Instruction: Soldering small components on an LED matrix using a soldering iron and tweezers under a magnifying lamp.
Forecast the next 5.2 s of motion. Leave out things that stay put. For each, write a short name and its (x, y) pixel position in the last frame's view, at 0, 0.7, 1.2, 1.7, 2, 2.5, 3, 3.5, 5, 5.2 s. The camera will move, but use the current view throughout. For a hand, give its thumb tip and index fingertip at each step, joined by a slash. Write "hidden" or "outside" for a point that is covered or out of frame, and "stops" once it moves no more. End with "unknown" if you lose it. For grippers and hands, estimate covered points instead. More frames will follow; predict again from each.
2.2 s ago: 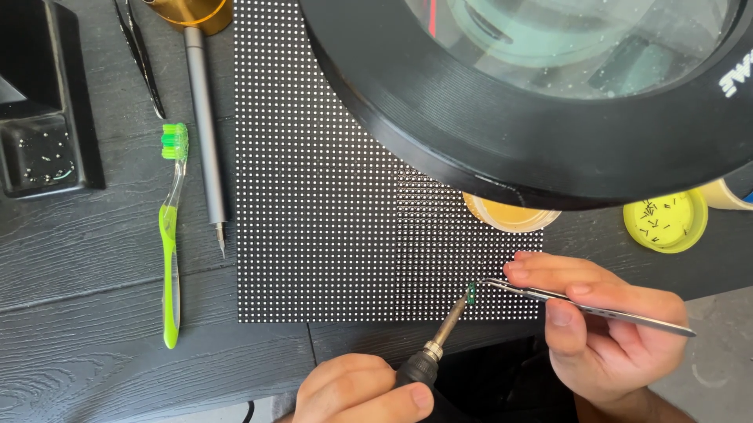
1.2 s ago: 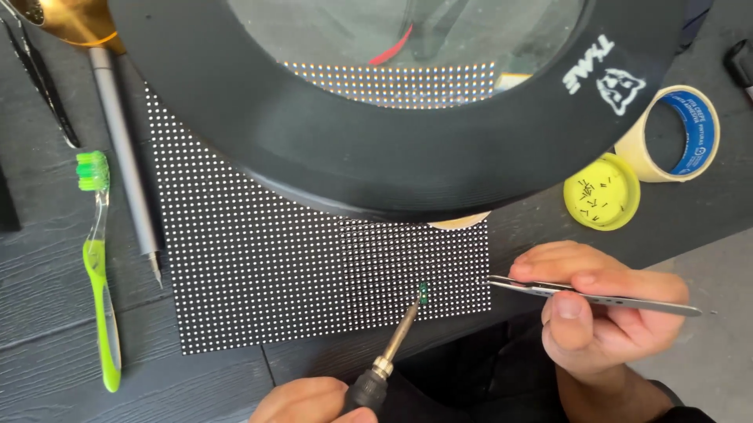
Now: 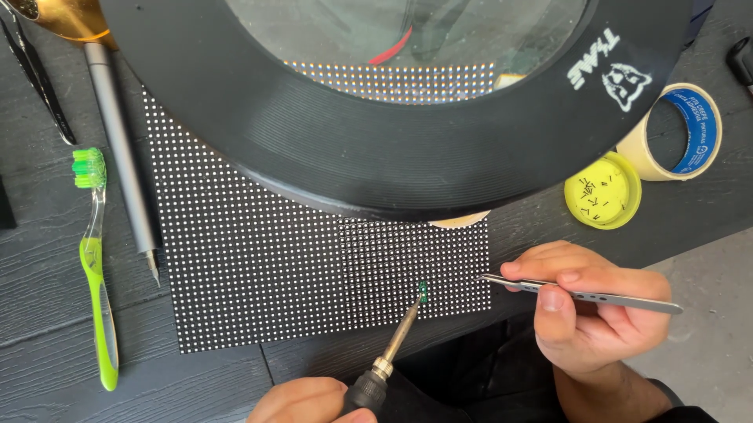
black-handled soldering iron: (369, 388) (331, 355) outside outside outside outside outside (371, 376) (361, 360) (361, 361)
silver curved-tip tweezers: (580, 294) (750, 326) outside outside outside (701, 375) (578, 299) (550, 295) (523, 297) (523, 299)
left hand: (364, 410)/(374, 415) (333, 373)/(306, 387) outside unknown
right hand: (552, 283)/(572, 280) (748, 326)/outside outside outside outside (682, 395)/(660, 357) (558, 297)/(543, 281) (528, 292)/(514, 287) (494, 293)/(490, 287) (493, 293)/(490, 289)

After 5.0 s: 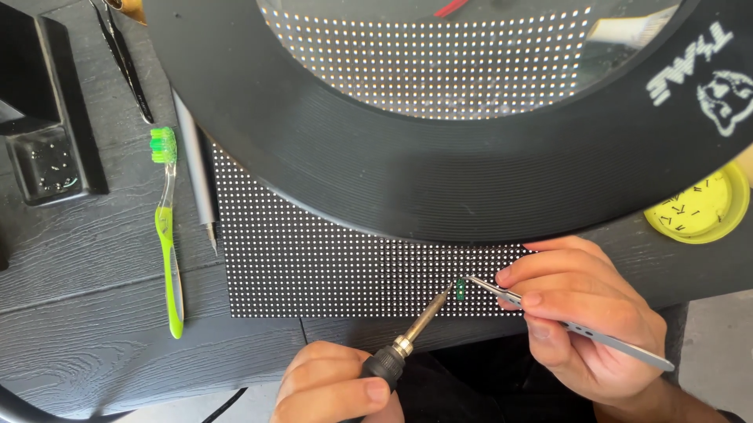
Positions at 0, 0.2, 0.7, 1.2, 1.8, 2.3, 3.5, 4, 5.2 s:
left hand: (365, 389)/(381, 399) (377, 373)/(380, 395) (373, 377)/(381, 395) (372, 377)/(380, 397) (372, 378)/(381, 397) (378, 373)/(380, 395) (382, 368)/(379, 395) (385, 370)/(378, 398) (392, 388)/(380, 403)
right hand: (535, 314)/(530, 307) (533, 314)/(530, 308) (534, 312)/(530, 307) (537, 311)/(529, 306) (534, 311)/(528, 306) (534, 311)/(529, 305) (540, 314)/(530, 306) (552, 312)/(544, 306) (538, 316)/(533, 317)

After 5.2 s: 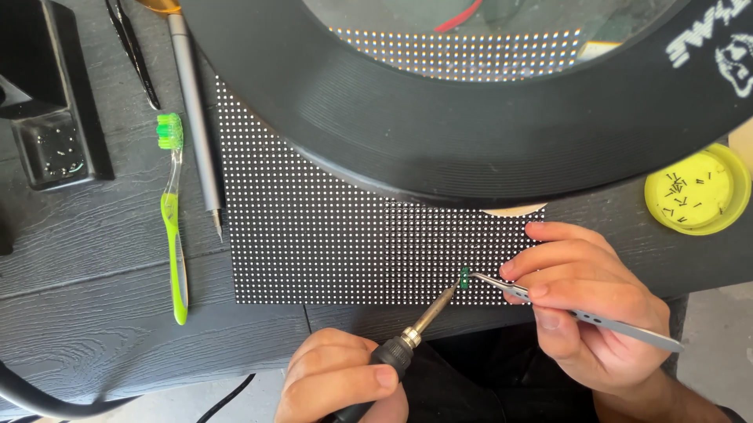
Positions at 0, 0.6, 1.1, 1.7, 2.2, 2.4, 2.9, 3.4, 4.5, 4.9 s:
black-handled soldering iron: (393, 355) (394, 355) (393, 355) (394, 354) (393, 353) (393, 353) (394, 352) (414, 363) stops
left hand: (398, 368)/(387, 381) (389, 363)/(377, 382) (390, 360)/(385, 381) (391, 358)/(386, 380) (385, 360)/(361, 388) (383, 360)/(363, 388) (386, 358)/(383, 379) (415, 379)/(415, 389) stops
right hand: (544, 298)/(539, 299) (544, 302)/(535, 297) (544, 300)/(538, 299) (545, 301)/(538, 299) (546, 303)/(537, 299) (547, 304)/(536, 300) (543, 302)/(536, 300) (552, 305)/(540, 297) (557, 312)/(538, 293) (554, 311)/(533, 292)

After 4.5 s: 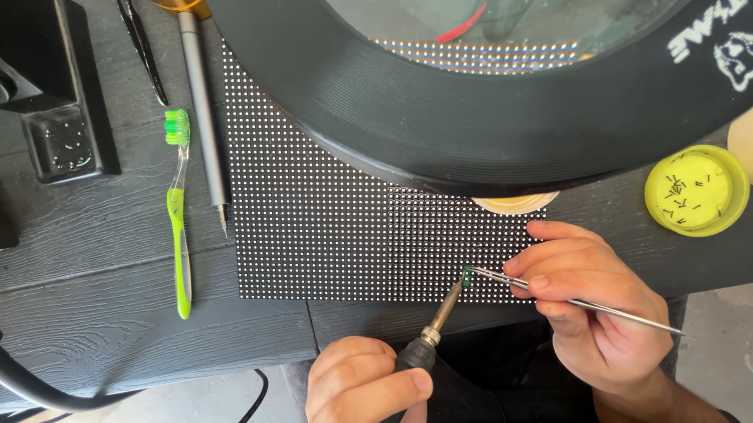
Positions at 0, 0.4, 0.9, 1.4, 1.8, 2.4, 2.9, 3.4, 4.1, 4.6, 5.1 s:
left hand: (418, 370)/(422, 382) (419, 370)/(421, 381) (419, 371)/(423, 382) (408, 365)/(411, 374) (416, 367)/(412, 378) (410, 367)/(412, 379) (409, 362)/(409, 378) (380, 383)/(372, 393) (373, 377)/(409, 376) (381, 372)/(410, 375) (379, 372)/(411, 375)

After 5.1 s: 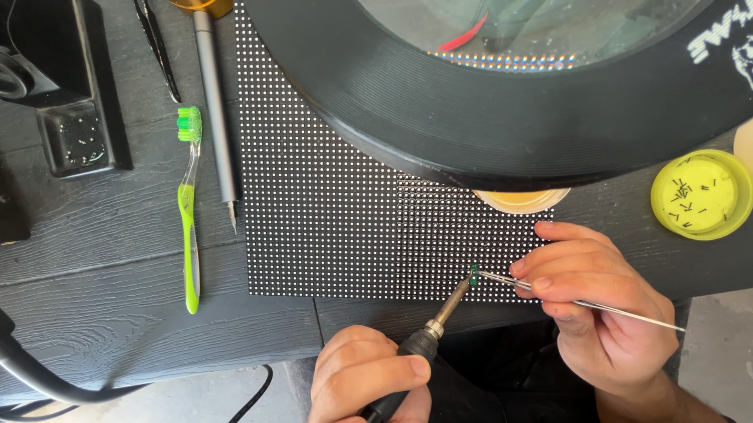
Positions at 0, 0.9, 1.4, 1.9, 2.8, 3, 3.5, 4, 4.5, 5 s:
left hand: (389, 365)/(420, 369) (386, 378)/(342, 408) (379, 399)/(345, 410) (376, 411)/(344, 409) (401, 365)/(346, 413) (401, 362)/(344, 413) (374, 406)/(341, 409) (338, 409)/(324, 395) (391, 373)/(332, 411) (379, 407)/(333, 413)

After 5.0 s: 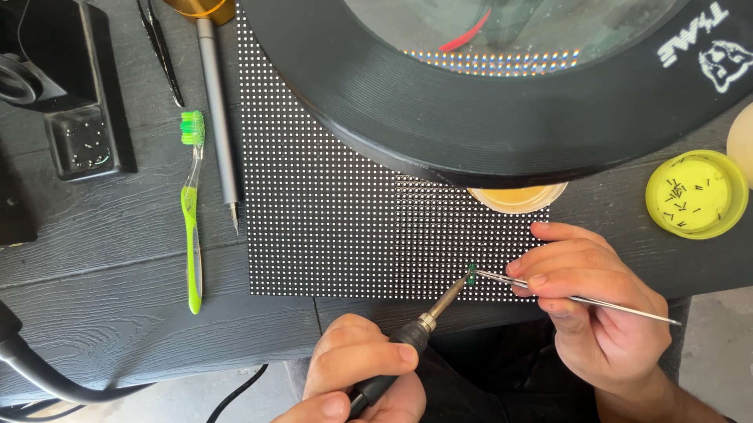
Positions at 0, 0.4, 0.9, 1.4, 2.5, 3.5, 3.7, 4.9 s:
black-handled soldering iron: (409, 338) (418, 347) (420, 346) (420, 347) (423, 350) stops
left hand: (379, 399)/(334, 404) (384, 378)/(405, 369) (398, 363)/(407, 370) (418, 358)/(424, 372) (426, 364)/(426, 372) (433, 368)/(436, 374) (423, 363)/(426, 372) (432, 374)/(433, 374)

